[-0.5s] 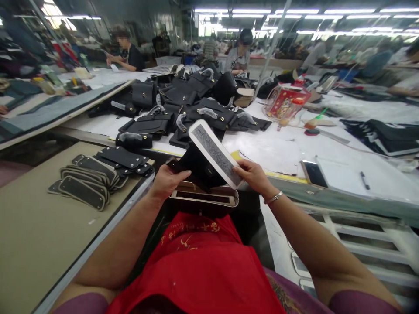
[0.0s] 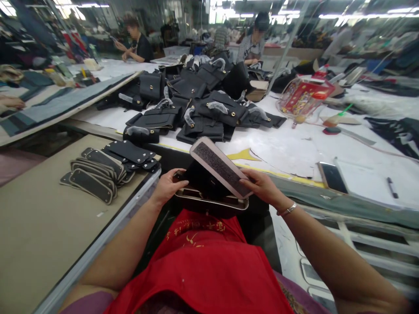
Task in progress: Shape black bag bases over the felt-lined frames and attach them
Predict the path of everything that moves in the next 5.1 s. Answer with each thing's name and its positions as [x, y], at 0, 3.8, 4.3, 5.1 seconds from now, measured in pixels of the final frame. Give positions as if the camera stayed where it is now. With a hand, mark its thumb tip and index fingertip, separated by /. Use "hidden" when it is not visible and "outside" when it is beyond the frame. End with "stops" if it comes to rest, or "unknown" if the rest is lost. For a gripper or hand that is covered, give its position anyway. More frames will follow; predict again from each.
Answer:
black bag lining with white-edged grey felt base: [215, 172] hidden [214, 199] [211, 197]
black handbag shell with wrapped handle: [211, 203] hidden [212, 213] [208, 209]
left hand: [189, 182]/[186, 172] [187, 174]/[183, 167] [179, 187]/[174, 192] [181, 186]/[175, 191]

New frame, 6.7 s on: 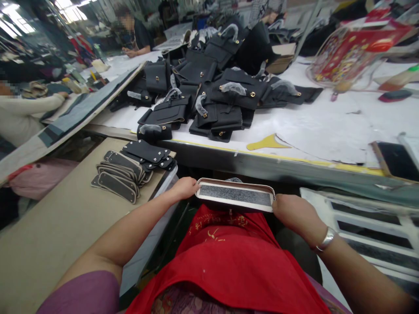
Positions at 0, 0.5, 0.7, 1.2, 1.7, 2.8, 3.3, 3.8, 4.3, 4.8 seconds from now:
black bag lining with white-edged grey felt base: [235, 195] [236, 195] [236, 194] [237, 194] [239, 194] [233, 193] [236, 191] [236, 193] [235, 194] [243, 199]
left hand: [200, 186]/[193, 191] [200, 188]/[194, 193] [197, 188]/[195, 192] [202, 187]/[196, 192] [205, 186]/[194, 190] [204, 187]/[196, 191] [208, 185]/[197, 191] [206, 186]/[206, 182] [237, 185]/[243, 185] [233, 193]/[245, 189]
right hand: [275, 202]/[278, 210] [269, 199]/[278, 210] [274, 199]/[279, 209] [276, 200]/[280, 210] [272, 197]/[278, 210] [274, 198]/[280, 204] [265, 194]/[278, 202] [269, 194]/[279, 199] [261, 186]/[257, 188] [264, 196]/[256, 192]

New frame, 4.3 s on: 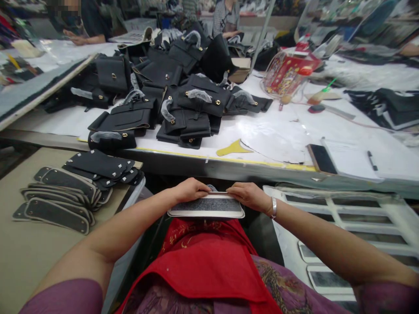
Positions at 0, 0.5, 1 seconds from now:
black bag lining with white-edged grey felt base: [206, 205] [215, 208] [217, 207]
left hand: [208, 195]/[213, 194] [205, 204]/[216, 197] [204, 203]/[217, 198]
right hand: [230, 194]/[226, 195] [232, 203]/[226, 199] [227, 198]/[229, 196]

